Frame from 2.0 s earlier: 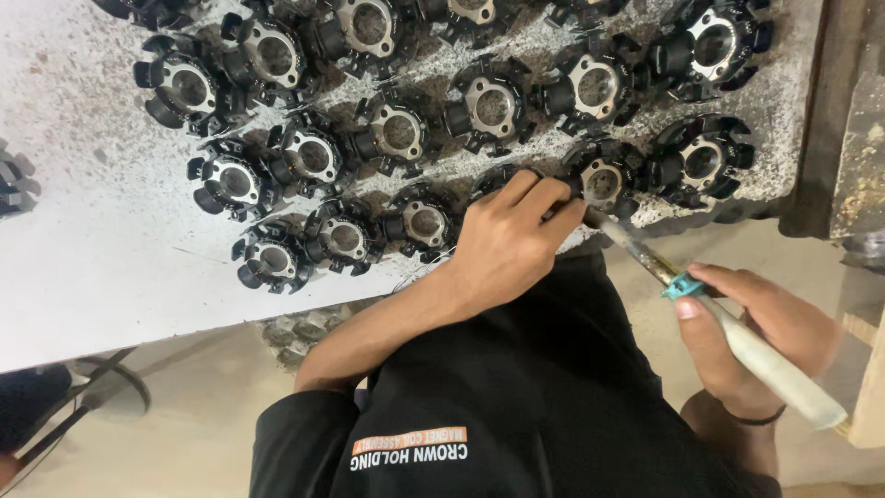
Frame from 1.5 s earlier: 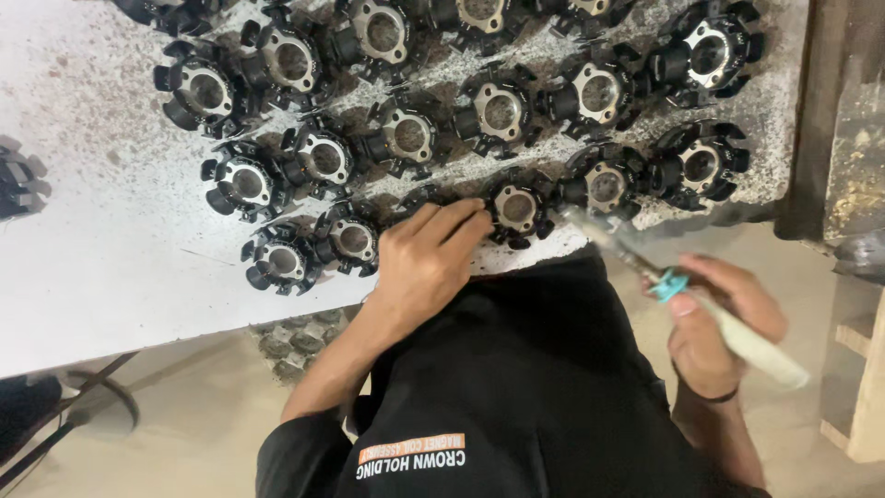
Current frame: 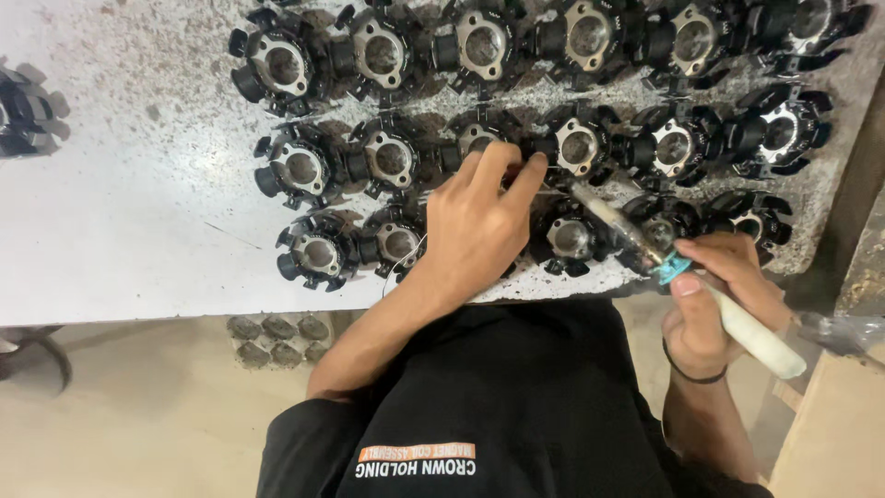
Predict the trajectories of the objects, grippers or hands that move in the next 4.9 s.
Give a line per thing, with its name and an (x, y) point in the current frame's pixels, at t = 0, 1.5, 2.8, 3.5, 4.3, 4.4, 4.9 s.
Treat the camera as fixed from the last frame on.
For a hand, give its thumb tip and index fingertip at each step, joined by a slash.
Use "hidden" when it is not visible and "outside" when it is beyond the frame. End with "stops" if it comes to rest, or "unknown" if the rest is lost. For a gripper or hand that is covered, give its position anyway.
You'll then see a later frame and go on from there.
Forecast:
soldering iron with white handle and teal collar: (673, 266) (700, 126) outside outside outside outside outside
thin silver solder wire: (402, 259) hidden (370, 254) (395, 220) (387, 168) (386, 161) (401, 156)
left hand: (519, 189)/(543, 152) (531, 76)/(547, 63) outside outside unknown
right hand: (681, 281)/(689, 246) (716, 127)/(724, 102) outside outside outside outside outside

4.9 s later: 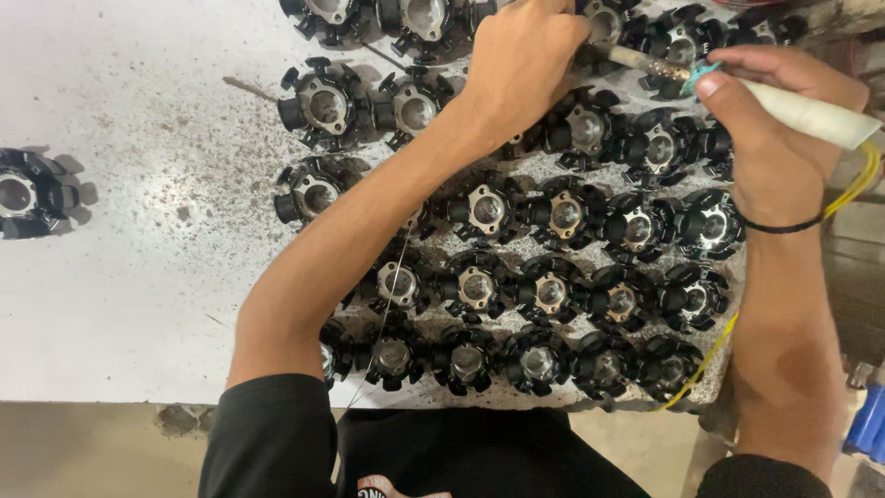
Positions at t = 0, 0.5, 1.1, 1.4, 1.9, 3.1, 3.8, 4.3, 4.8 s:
soldering iron with white handle and teal collar: (701, 79) (740, 75) (615, 67) (605, 39) (619, 146) (650, 171) (574, 277) (577, 257) (567, 367)
thin silver solder wire: (398, 266) (358, 262) (371, 255) (376, 266) (353, 315) (352, 354) (344, 369) (340, 386) (330, 375)
left hand: (556, 61)/(573, 42) (507, 12)/(507, 1) (477, 41)/(489, 29) (488, 39)/(495, 29) (447, 99)/(460, 77) (462, 162)/(462, 158) (451, 223)/(471, 214) (459, 223)/(470, 208) (427, 312)/(442, 287)
right hand: (710, 86)/(723, 61) (741, 67)/(747, 46) (620, 70)/(629, 47) (624, 39)/(624, 25) (632, 144)/(637, 120) (655, 173)/(656, 151) (574, 276)/(588, 257) (595, 256)/(606, 239) (563, 382)/(579, 353)

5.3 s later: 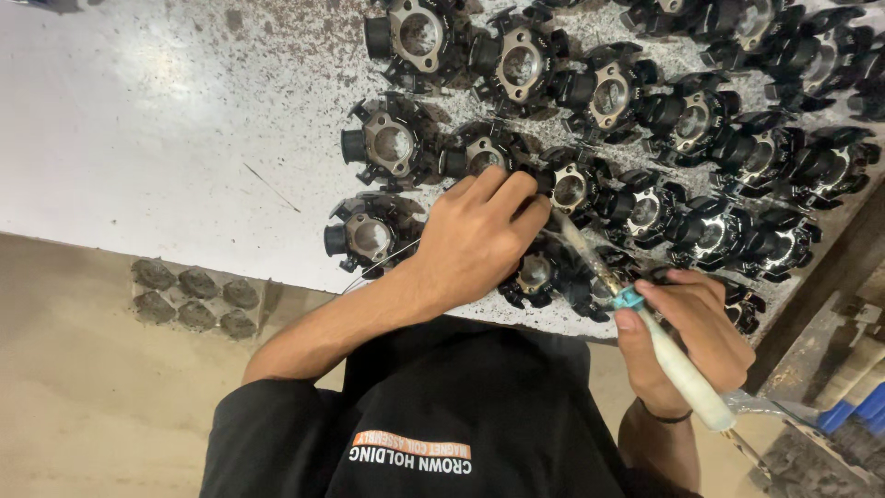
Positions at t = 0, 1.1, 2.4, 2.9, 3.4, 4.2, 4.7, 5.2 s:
soldering iron with white handle and teal collar: (628, 300) (585, 378) (565, 357) (536, 354) (510, 368) (573, 284) (557, 281) (619, 236)
thin silver solder wire: (387, 257) hidden hidden hidden hidden (302, 251) (311, 252) (318, 263)
left hand: (524, 227)/(536, 203) (472, 302)/(499, 278) (409, 282)/(430, 258) (406, 300)/(423, 276) (419, 300)/(434, 273) (436, 210)/(450, 176) (454, 217)/(460, 189) (408, 177)/(425, 142)
right hand: (623, 302)/(647, 282) (577, 385)/(596, 362) (570, 376)/(582, 339) (533, 370)/(548, 338) (514, 375)/(528, 350) (586, 313)/(604, 274) (560, 303)/(584, 279) (643, 256)/(678, 232)

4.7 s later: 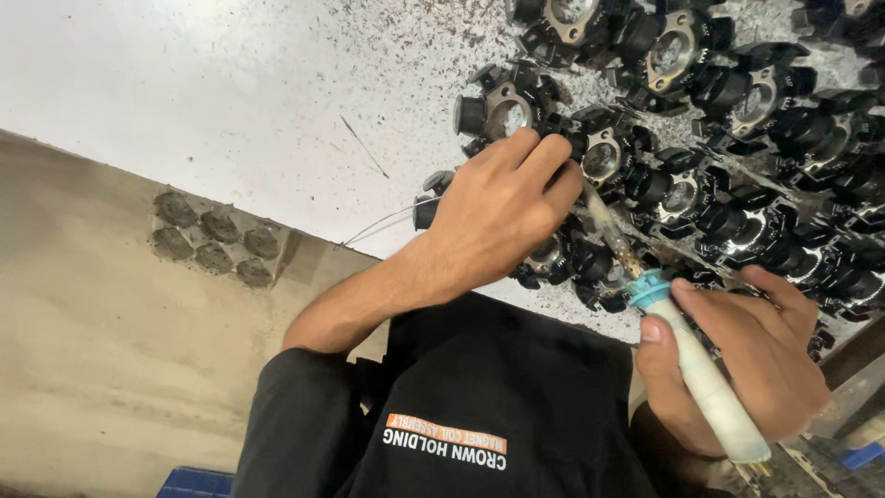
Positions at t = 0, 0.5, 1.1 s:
soldering iron with white handle and teal collar: (649, 289) (735, 254) (752, 193)
thin silver solder wire: (386, 219) (390, 231) (395, 246)
left hand: (543, 204)/(558, 175) (573, 164)/(628, 129) (603, 89)/(611, 72)
right hand: (649, 312)/(681, 292) (766, 280)/(805, 261) (780, 223)/(838, 209)

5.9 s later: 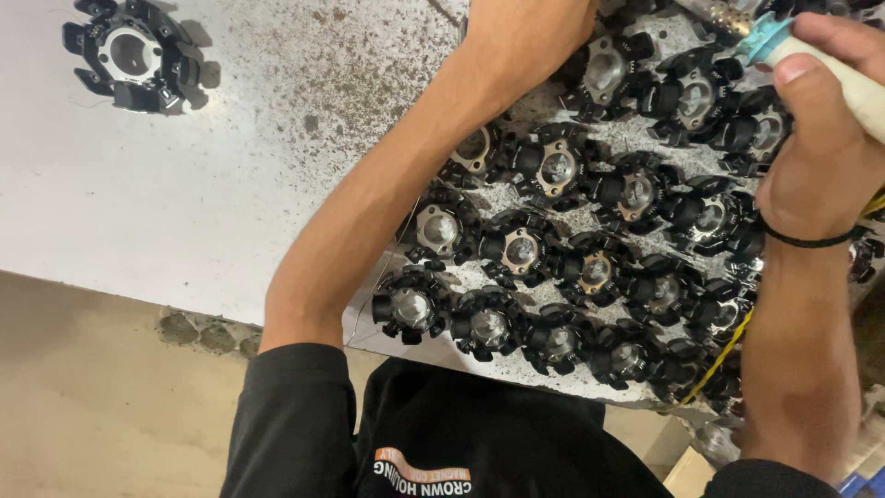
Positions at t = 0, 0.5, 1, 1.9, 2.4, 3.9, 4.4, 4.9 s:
soldering iron with white handle and teal collar: (763, 40) (759, 17) (814, 45) (655, 239) (659, 239) outside outside outside
thin silver solder wire: hidden hidden (367, 255) (349, 331) (371, 332) (376, 253) hidden hidden
right hand: (798, 69)/(811, 31) (788, 56)/(803, 23) (823, 89)/(846, 57) (676, 260)/(688, 223) (681, 257)/(694, 223) outside outside outside

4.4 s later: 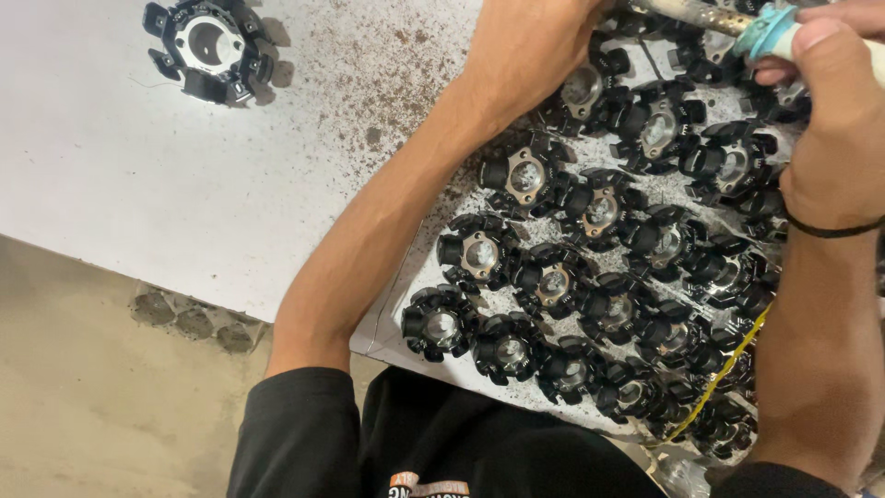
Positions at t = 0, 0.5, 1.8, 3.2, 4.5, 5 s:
soldering iron with white handle and teal collar: (769, 33) (799, 40) (688, 132) (616, 259) (564, 350) (568, 352)
thin silver solder wire: hidden hidden (374, 305) hidden (316, 363) (315, 361)
right hand: (821, 53)/(804, 47) (851, 60)/(827, 53) (737, 148)/(732, 133) (633, 274)/(647, 252) (576, 372)/(589, 340) (578, 374)/(591, 341)

